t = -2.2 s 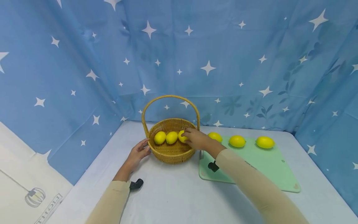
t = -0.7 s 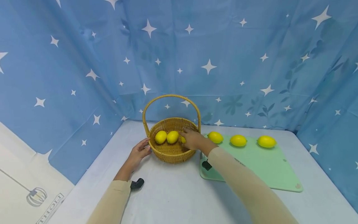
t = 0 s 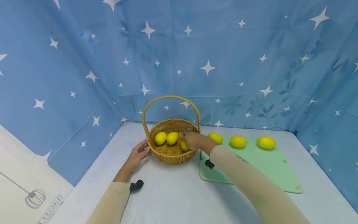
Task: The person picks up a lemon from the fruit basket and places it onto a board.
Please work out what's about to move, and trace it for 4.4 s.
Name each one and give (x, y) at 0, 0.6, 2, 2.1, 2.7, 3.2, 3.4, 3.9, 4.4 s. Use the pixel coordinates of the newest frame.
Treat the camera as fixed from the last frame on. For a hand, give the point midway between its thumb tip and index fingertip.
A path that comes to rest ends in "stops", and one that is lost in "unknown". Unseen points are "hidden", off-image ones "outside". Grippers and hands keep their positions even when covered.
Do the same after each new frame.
yellow lemon: (184, 145) (182, 146) (185, 142) (187, 142) (196, 145) (206, 154) (209, 155) (212, 160) (215, 163)
right hand: (185, 141) (183, 146) (186, 142) (188, 141) (197, 144) (207, 153) (209, 155) (214, 161) (217, 163)

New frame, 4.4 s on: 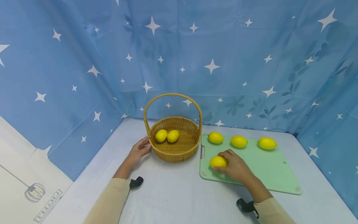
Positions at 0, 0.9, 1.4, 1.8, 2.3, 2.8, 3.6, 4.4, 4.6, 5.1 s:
right hand: (218, 163) (217, 162) (212, 153) (202, 146) (188, 139) (179, 141) (174, 140) stops

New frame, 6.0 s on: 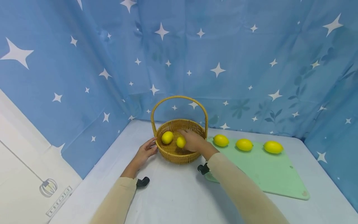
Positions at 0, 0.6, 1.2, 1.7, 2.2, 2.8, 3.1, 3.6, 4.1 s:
yellow lemon: (181, 142) (192, 140) (205, 141) (218, 144) (231, 152) (243, 163) (246, 165) (249, 167) (249, 168)
right hand: (183, 139) (193, 138) (207, 140) (219, 144) (233, 153) (245, 163) (249, 166) (251, 169) (250, 170)

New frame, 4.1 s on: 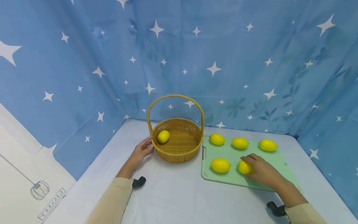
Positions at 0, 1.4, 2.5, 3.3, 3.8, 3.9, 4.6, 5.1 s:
right hand: (246, 168) (246, 170) (205, 149) (183, 144) (176, 141) (175, 140) (167, 139) (167, 139)

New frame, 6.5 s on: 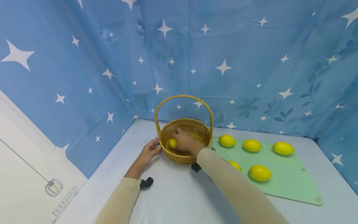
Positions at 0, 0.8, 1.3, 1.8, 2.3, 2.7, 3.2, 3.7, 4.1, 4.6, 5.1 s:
yellow lemon: (173, 143) (180, 141) (185, 142) (194, 144) (204, 144) (213, 146) (225, 147) (239, 151) (252, 153) (262, 156) (274, 160)
right hand: (175, 142) (181, 142) (186, 142) (195, 144) (204, 145) (213, 146) (227, 148) (242, 152) (254, 154) (265, 157) (275, 162)

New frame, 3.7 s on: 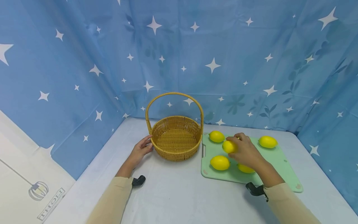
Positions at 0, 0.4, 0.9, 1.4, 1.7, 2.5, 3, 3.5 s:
yellow lemon: (229, 146) (240, 147) (250, 150) (260, 154) (265, 157) (277, 167) (278, 168) (279, 169)
right hand: (231, 147) (242, 149) (252, 151) (261, 155) (266, 158) (279, 167) stops

